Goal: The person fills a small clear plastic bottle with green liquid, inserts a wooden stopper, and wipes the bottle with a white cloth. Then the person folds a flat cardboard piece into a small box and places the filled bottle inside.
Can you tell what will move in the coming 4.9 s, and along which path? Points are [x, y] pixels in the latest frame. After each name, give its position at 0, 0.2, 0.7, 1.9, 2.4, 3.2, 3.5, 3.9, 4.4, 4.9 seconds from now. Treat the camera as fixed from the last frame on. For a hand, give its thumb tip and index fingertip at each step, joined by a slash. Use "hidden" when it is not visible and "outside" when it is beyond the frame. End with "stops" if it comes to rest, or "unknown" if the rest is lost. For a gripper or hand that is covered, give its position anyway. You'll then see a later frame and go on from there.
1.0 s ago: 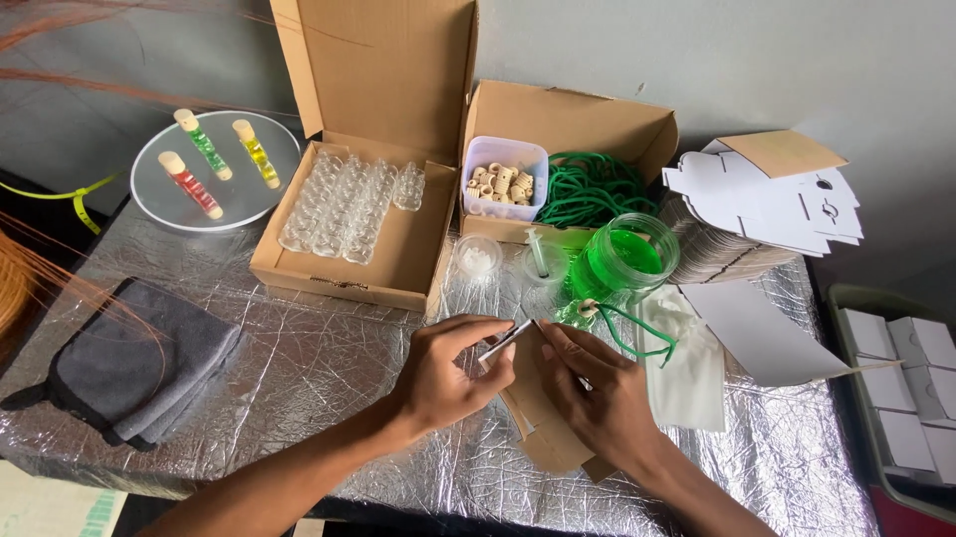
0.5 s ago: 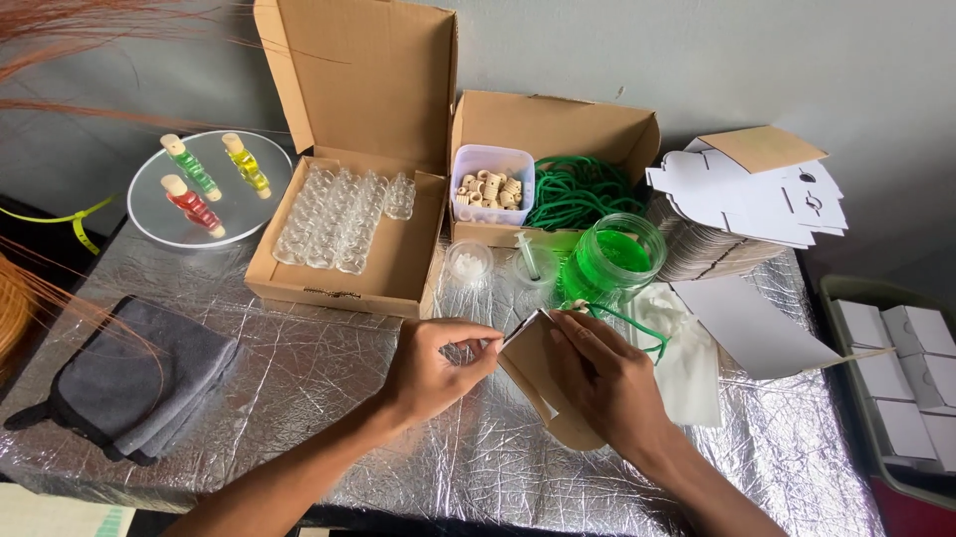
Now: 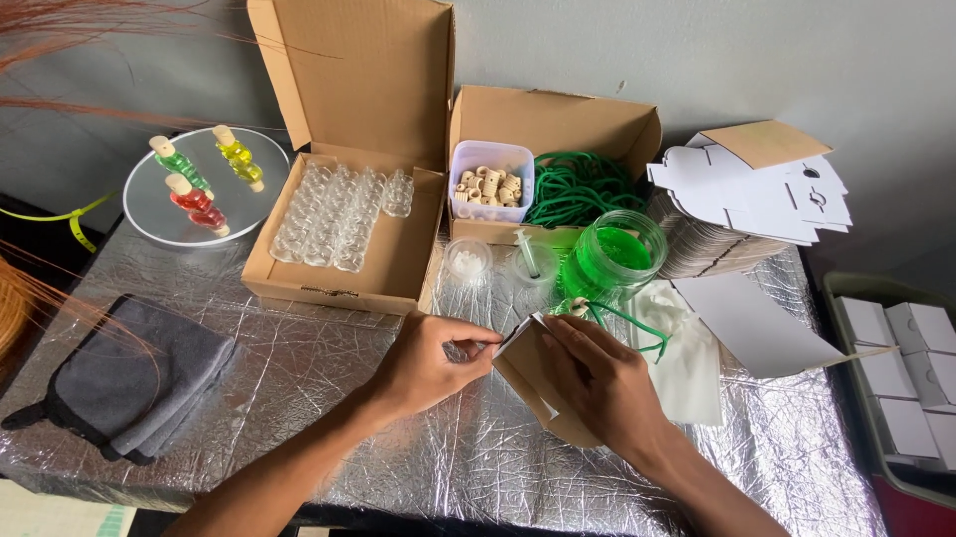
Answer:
small folding cardboard box: [541, 380] [538, 378] [533, 381] [532, 387] [529, 370] [473, 400] [483, 388] [511, 306] [508, 292] [486, 294]
left hand: [493, 355]/[500, 339] [493, 359]/[501, 351] [490, 363]/[495, 353] [488, 361]/[494, 359] [490, 345]/[495, 346] [498, 349]/[506, 318] [471, 383]/[470, 330] [479, 404]/[484, 398] [489, 351]/[498, 349] [455, 308]/[455, 330]
right hand: [548, 350]/[544, 321] [547, 353]/[541, 323] [539, 360]/[536, 330] [540, 357]/[536, 333] [563, 343]/[566, 304] [515, 408]/[505, 389] [529, 372]/[523, 366] [557, 347]/[545, 316] [529, 377]/[572, 387] [555, 337]/[516, 333]

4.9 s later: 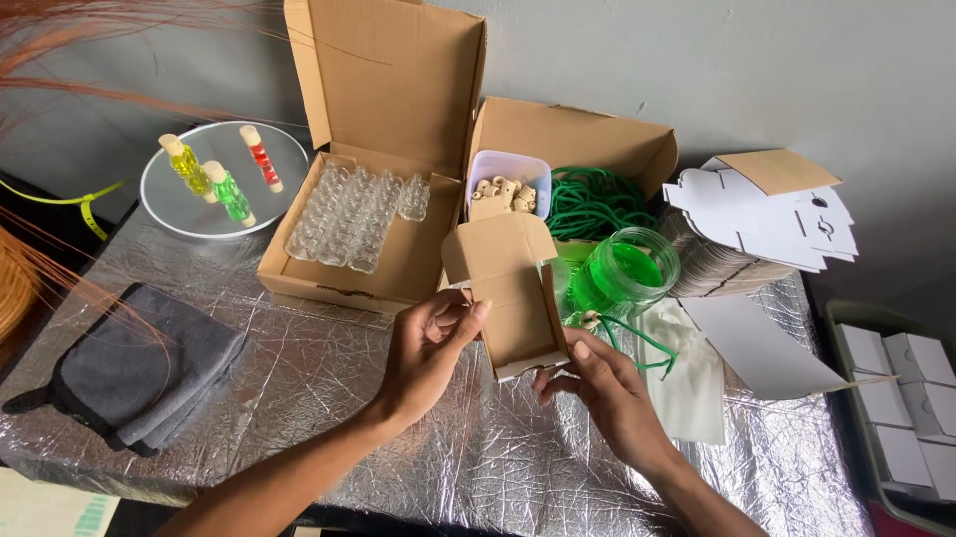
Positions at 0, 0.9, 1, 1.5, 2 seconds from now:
small folding cardboard box: [511, 301] [597, 292] [591, 293] [580, 301] [567, 320]
left hand: [482, 313]/[478, 334] [517, 347]/[523, 322] [513, 343]/[516, 301] [506, 342]/[505, 291] [507, 350]/[505, 295]
right hand: [577, 347]/[536, 341] [569, 360]/[578, 375] [563, 363]/[567, 373] [541, 376]/[549, 380] [528, 384]/[544, 373]

